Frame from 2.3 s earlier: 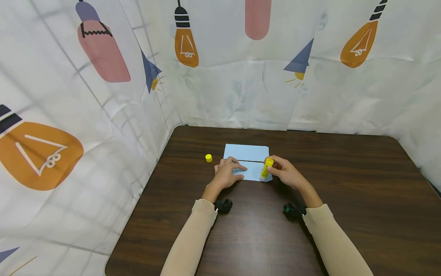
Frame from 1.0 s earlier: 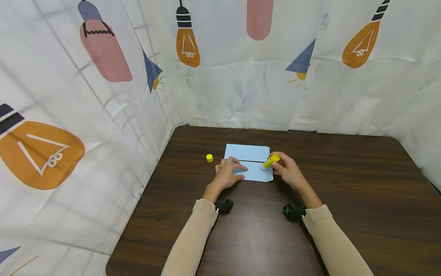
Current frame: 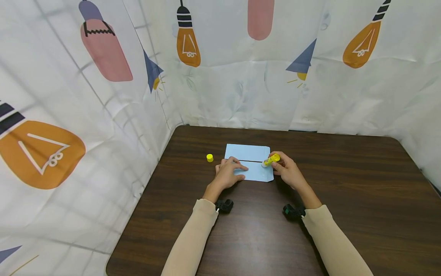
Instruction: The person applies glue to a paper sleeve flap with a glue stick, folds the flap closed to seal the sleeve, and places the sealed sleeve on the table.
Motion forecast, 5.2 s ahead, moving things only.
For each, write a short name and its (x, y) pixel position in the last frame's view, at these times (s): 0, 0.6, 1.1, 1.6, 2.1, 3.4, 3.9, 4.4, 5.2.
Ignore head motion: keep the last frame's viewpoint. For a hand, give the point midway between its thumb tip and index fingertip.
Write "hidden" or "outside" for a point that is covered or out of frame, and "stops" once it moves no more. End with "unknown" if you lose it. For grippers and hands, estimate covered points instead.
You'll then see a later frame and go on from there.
yellow glue stick: (271, 160) (269, 164) (270, 165) (269, 168) (268, 169) (268, 170) (269, 170) (273, 165) (284, 159)
right hand: (266, 160) (264, 162) (263, 164) (263, 166) (262, 167) (262, 168) (264, 166) (269, 159) (283, 154)

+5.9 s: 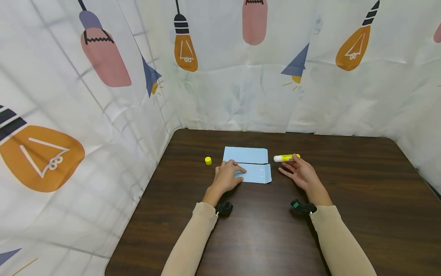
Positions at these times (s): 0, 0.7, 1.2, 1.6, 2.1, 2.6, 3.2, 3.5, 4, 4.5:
left hand: (239, 176) (244, 169) (250, 168) (255, 170) (260, 170) (263, 170) (267, 169) (268, 170) (269, 170) (265, 169)

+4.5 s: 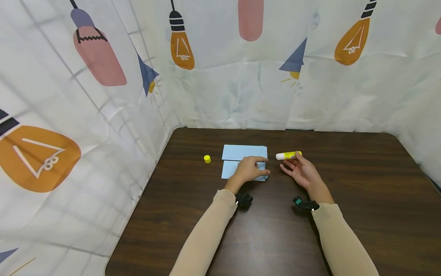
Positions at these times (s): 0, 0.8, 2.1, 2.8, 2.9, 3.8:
left hand: (264, 167) (260, 167) (257, 170) stops

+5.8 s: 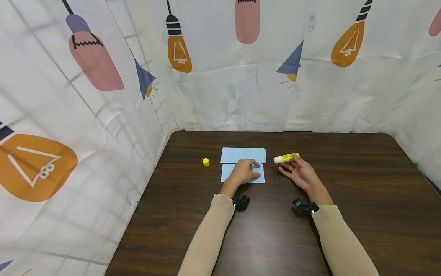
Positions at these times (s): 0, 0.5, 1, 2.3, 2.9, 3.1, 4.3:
yellow glue stick: (286, 158) (286, 158) (286, 158) (282, 152) (278, 146) (277, 144) (267, 145)
left hand: (255, 172) (255, 174) (256, 175) (247, 159) (241, 153) (241, 151) (243, 157)
right hand: (286, 156) (286, 156) (285, 156) (280, 150) (276, 143) (275, 142) (263, 141)

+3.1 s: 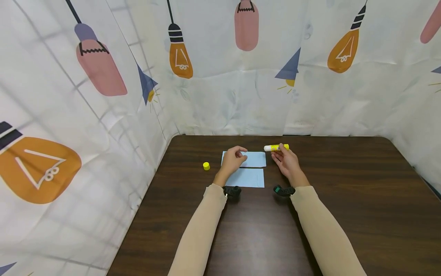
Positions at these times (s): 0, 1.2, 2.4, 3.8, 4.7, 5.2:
yellow glue stick: (276, 147) (267, 148) (263, 150) (262, 154) (261, 156) (260, 157)
right hand: (274, 145) (263, 145) (259, 147) (256, 152) (254, 155) (254, 155)

